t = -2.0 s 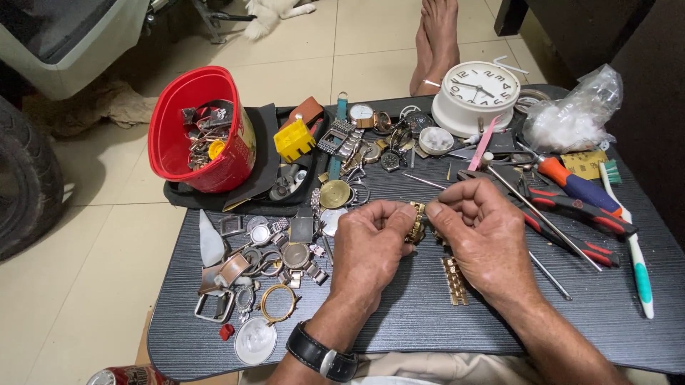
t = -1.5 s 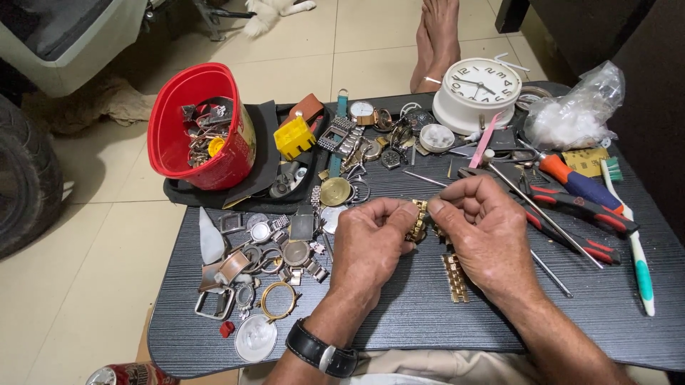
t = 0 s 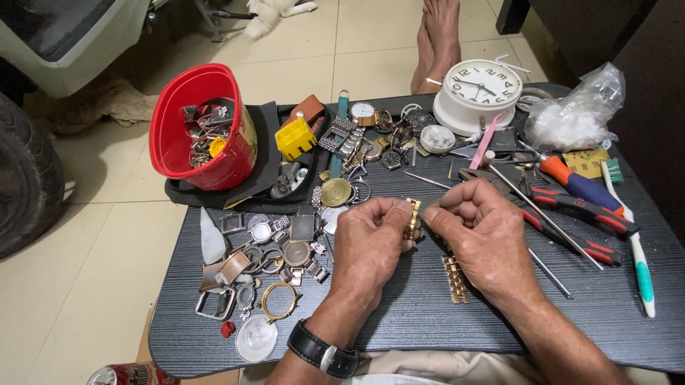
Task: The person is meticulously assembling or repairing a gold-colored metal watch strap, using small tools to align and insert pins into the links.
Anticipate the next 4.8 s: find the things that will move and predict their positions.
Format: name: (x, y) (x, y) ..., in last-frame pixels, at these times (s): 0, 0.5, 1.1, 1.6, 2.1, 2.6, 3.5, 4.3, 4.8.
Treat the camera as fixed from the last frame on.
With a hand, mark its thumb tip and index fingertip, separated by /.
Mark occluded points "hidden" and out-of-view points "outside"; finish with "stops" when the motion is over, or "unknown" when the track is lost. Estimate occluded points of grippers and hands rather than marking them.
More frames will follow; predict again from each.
left hand: (402, 207)/(411, 213) (407, 211)/(416, 217) (403, 200)/(412, 212) (405, 201)/(413, 214) (406, 202)/(414, 212) (407, 207)/(417, 214) (386, 207)/(399, 215) (392, 206)/(406, 214) (393, 207)/(405, 213)
right hand: (431, 218)/(445, 205) (432, 215)/(443, 202) (435, 208)/(444, 194) (437, 206)/(451, 192) (437, 209)/(457, 195) (436, 215)/(454, 198) (434, 218)/(430, 203) (415, 211)/(420, 200) (425, 213)/(432, 200)

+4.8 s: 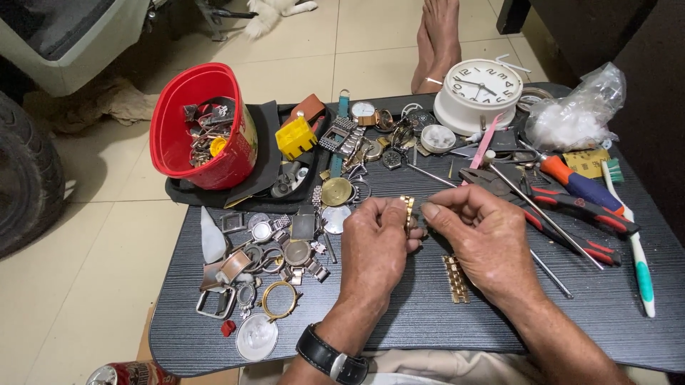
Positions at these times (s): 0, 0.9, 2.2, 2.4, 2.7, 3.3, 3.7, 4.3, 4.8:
small watchmaker's hammer: (539, 210) (539, 210) (539, 210) (539, 210) (539, 210) (539, 210) (524, 195) (518, 187) (517, 196)
left hand: (394, 206)/(407, 212) (399, 205)/(411, 213) (398, 208)/(413, 215) (403, 211)/(417, 220) (401, 211)/(415, 222) (410, 223)/(413, 225) (408, 227)/(407, 226) (406, 228)/(405, 231) (406, 228)/(402, 232)
right hand: (426, 213)/(434, 200) (428, 209)/(434, 196) (426, 215)/(423, 200) (427, 218)/(422, 200) (421, 217)/(415, 200) (453, 204)/(450, 196) (520, 192)/(531, 184) (513, 185)/(529, 195) (510, 197)/(523, 211)

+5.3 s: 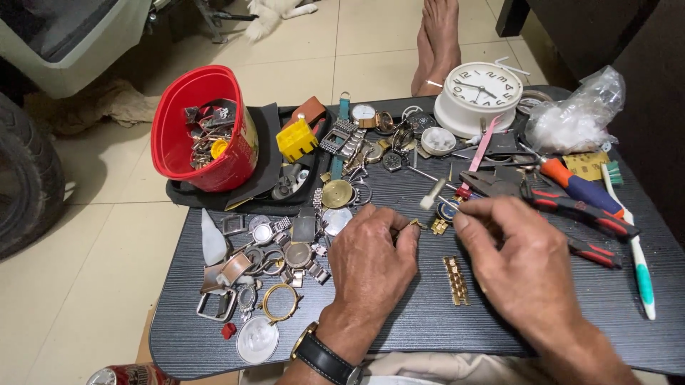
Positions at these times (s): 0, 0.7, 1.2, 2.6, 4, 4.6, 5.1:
gold watch strap with clasp: (412, 224) (413, 222) (414, 223) (412, 219) hidden (400, 213) (408, 216)
small watchmaker's hammer: (487, 228) (482, 254) (491, 248) (491, 248) (492, 247) (546, 205) (545, 222)
left hand: (408, 232)/(403, 237) (411, 234)/(402, 237) (411, 234)/(401, 238) (411, 225)/(399, 234) (403, 233)/(407, 227) (405, 226)/(396, 190) (414, 230)/(406, 185)
right hand: (463, 225)/(464, 213) (452, 236)/(449, 226) (452, 235)/(449, 227) (457, 231)/(455, 225) (461, 226)/(458, 223) (518, 182)/(525, 182) (444, 220)/(442, 209)

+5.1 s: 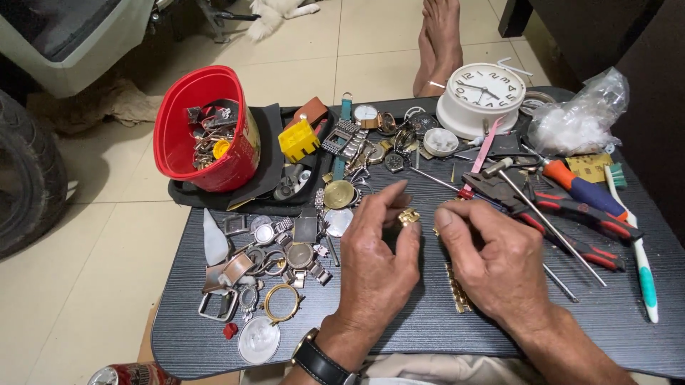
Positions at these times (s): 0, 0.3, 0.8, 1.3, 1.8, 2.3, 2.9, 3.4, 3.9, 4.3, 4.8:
gold watch strap with clasp: (408, 217) (419, 220) (424, 216) (402, 217) (392, 208) (388, 211) (403, 217) (404, 211) (420, 212) (422, 227) (406, 219)
short gold link strap piece: (458, 289) (458, 289) (458, 289) (458, 289) (458, 289) (458, 281) (461, 269) stops
left hand: (414, 230)/(406, 186) (420, 234)/(421, 186) (429, 226)/(429, 217) (396, 210)/(401, 201) (376, 198)/(392, 196) (378, 200)/(383, 193) (393, 204)/(401, 199) (400, 206)/(396, 184) (412, 216)/(398, 177) (441, 235)/(440, 223) (402, 215)/(409, 210)
right hand: (444, 220)/(442, 210) (429, 231)/(429, 208) (440, 219)/(437, 201) (464, 223)/(468, 204) (442, 230)/(441, 218) (442, 287)/(440, 268) (463, 228)/(463, 219) (441, 237)/(446, 223) (438, 232)/(441, 229) (448, 221)/(446, 226) (451, 220)/(464, 210)

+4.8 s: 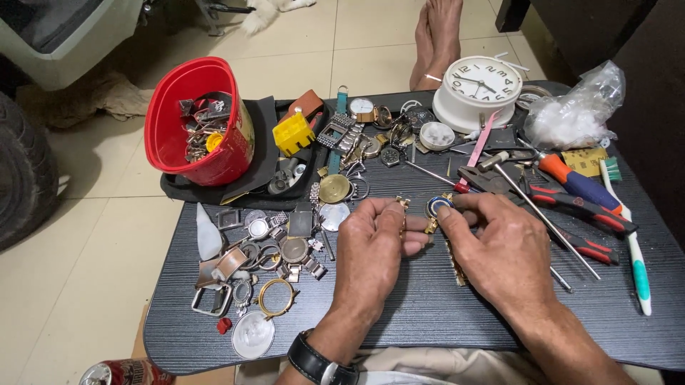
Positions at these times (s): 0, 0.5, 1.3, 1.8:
left hand: (399, 210)/(405, 204) (380, 202)/(396, 197) (390, 207)/(398, 199) (402, 210)/(415, 208)
right hand: (448, 215)/(461, 205) (441, 216)/(461, 206) (435, 220)/(452, 201) (448, 215)/(444, 200)

